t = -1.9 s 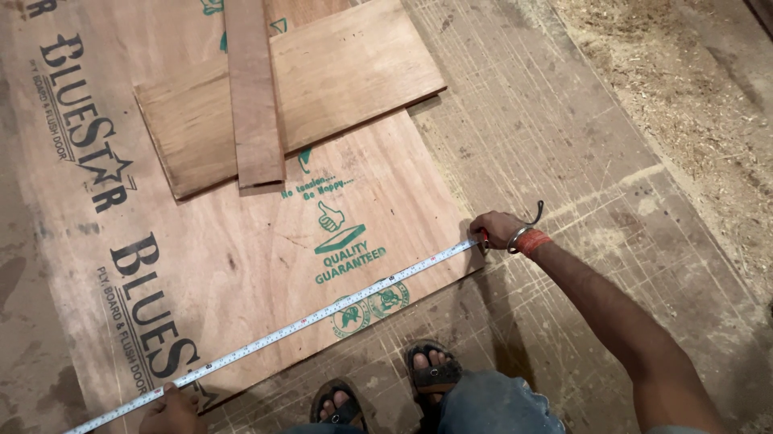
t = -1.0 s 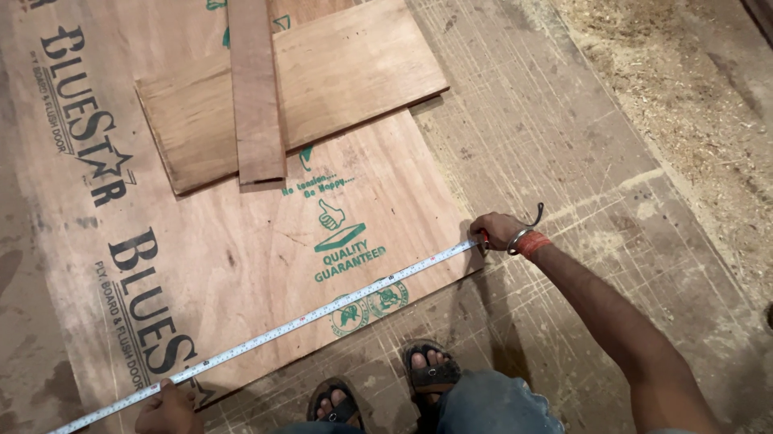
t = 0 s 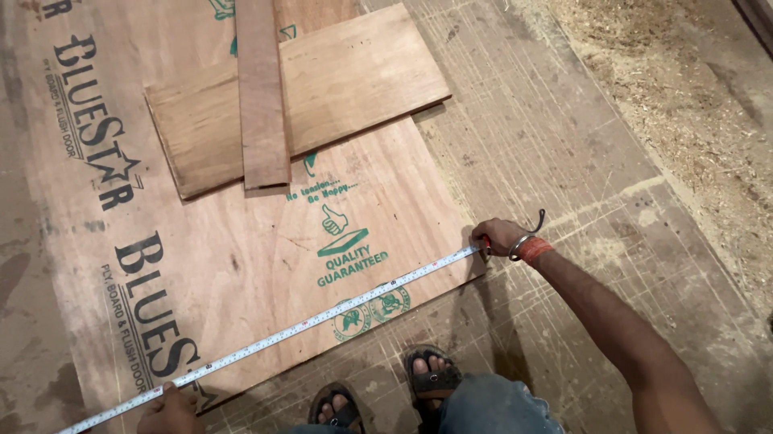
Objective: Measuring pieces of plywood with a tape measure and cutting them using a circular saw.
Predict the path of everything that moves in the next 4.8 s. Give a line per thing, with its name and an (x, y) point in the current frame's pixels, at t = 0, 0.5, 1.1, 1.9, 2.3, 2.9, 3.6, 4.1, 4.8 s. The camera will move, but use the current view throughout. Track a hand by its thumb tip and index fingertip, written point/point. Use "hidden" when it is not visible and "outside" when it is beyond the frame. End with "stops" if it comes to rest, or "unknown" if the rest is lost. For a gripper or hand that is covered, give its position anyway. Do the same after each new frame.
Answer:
white and orange tape measure: (296, 329) (302, 327) (268, 340) (289, 328) (286, 333) (276, 337) (283, 331) (302, 322) (306, 316)
red pencil: (486, 244) (486, 245) (490, 245) (525, 237) (509, 245) (504, 245) (517, 240) (515, 236) hidden
left hand: (168, 384)/(179, 394) (167, 385)/(173, 394) (170, 383)/(146, 394) (168, 381)/(145, 389) (174, 379)/(148, 389) (188, 375)/(148, 390) (186, 374)/(146, 389) (179, 378)/(141, 395) (176, 376)/(135, 391)
right hand: (485, 248)/(477, 241) (483, 246)/(476, 242) (485, 246)/(477, 239) (505, 233)/(516, 230) (488, 241)/(497, 236) (484, 243)/(489, 239) (495, 237)/(503, 234) (494, 236)/(503, 231) unknown

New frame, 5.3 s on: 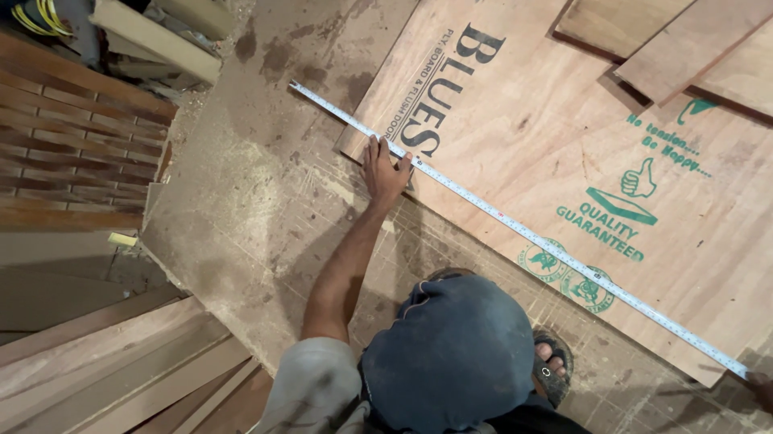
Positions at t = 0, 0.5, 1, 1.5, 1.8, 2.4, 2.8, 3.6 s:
white and orange tape measure: (507, 222) (501, 223) (492, 215) (488, 211) (487, 210) (487, 210) (484, 211) (500, 224)
red pencil: hidden outside outside outside (770, 403) (772, 402) (771, 400) outside

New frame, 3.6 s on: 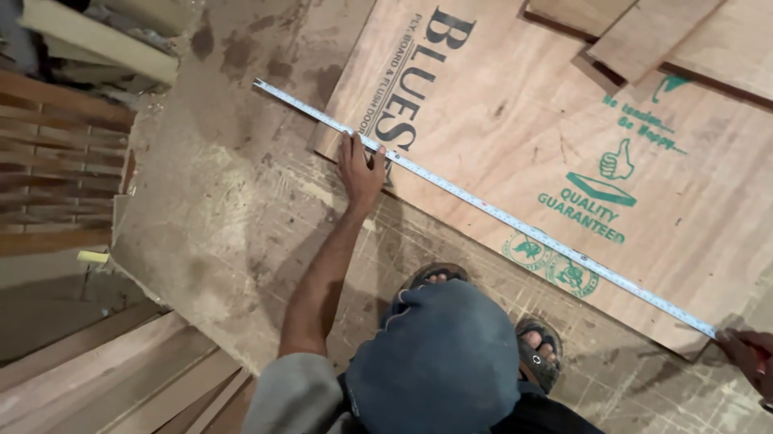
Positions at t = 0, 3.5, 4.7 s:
left hand: (383, 150)/(356, 132) (397, 149)/(367, 126) (513, 31)/(502, 10)
right hand: (719, 330)/(721, 337) (749, 334)/(760, 340) outside

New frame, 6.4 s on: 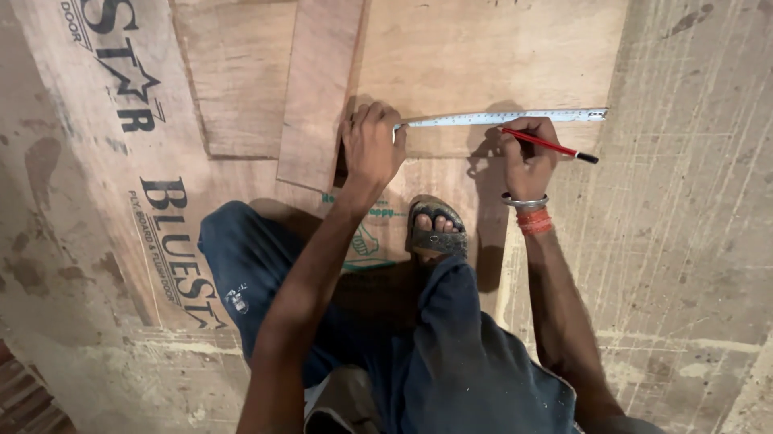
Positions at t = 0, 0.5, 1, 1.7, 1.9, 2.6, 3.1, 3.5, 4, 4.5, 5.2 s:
white and orange tape measure: (465, 119) (452, 113) (451, 111) (449, 108) (451, 109) outside outside outside outside outside outside
red pencil: (547, 145) (520, 137) (517, 136) (518, 135) (521, 139) (544, 179) (586, 113) outside outside outside (560, 96)
left hand: (404, 129)/(397, 122) (403, 128)/(397, 122) (403, 127)/(397, 121) (403, 125)/(396, 119) (404, 126)/(396, 120) outside outside outside outside outside outside
right hand: (510, 134)/(514, 129) (481, 128)/(487, 126) (479, 126)/(484, 125) (479, 126)/(482, 127) (478, 130)/(482, 132) (505, 171)/(507, 171) (534, 98)/(533, 96) outside outside outside (532, 112)/(524, 108)

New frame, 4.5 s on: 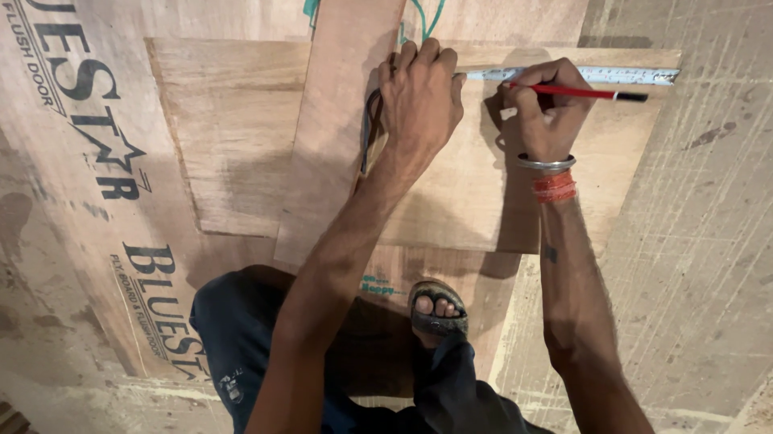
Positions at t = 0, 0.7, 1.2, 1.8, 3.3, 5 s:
white and orange tape measure: (498, 75) (516, 87) (379, 129) (259, 165) (318, 124) (318, 124)
red pencil: (575, 92) (580, 201) (649, 159) (747, 164) (696, 352) (696, 352)
small rectangular plywood board: (435, 169) (435, 169) (414, 143) (468, 124) (455, 64) (455, 64)
long narrow plywood strip: (338, 102) (338, 102) (338, 102) (338, 102) outside hidden
left hand: (459, 82)/(448, 66) (480, 93)/(452, 72) (244, 154)/(197, 153) (282, 161)/(245, 149) (555, 168)/(529, 126) unknown
right hand: (522, 87)/(526, 82) (550, 214)/(542, 208) (628, 187)/(622, 183) (721, 198)/(720, 189) (689, 264)/(770, 242) outside

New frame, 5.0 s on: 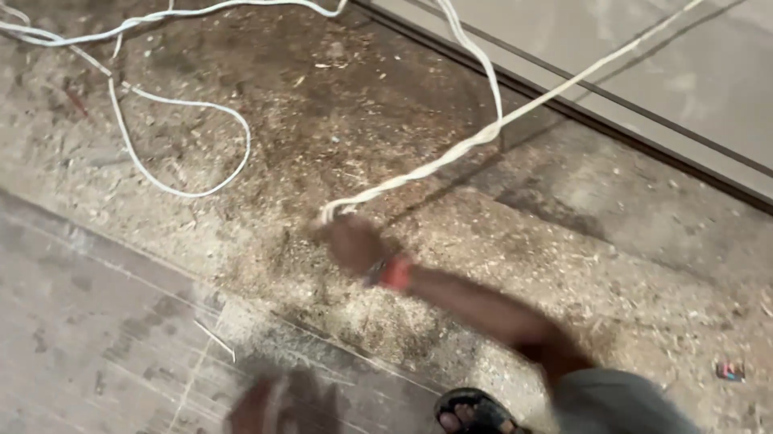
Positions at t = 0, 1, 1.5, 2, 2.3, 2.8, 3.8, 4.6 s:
blue circular saw: hidden (700, 58) (594, 91) (417, 271) (302, 388) (319, 410) outside outside
white power cord: (465, 147) (420, 370) (363, 349) stops
right hand: (333, 225)/(342, 229) (650, 144)/(676, 132) (579, 135)/(598, 124) unknown

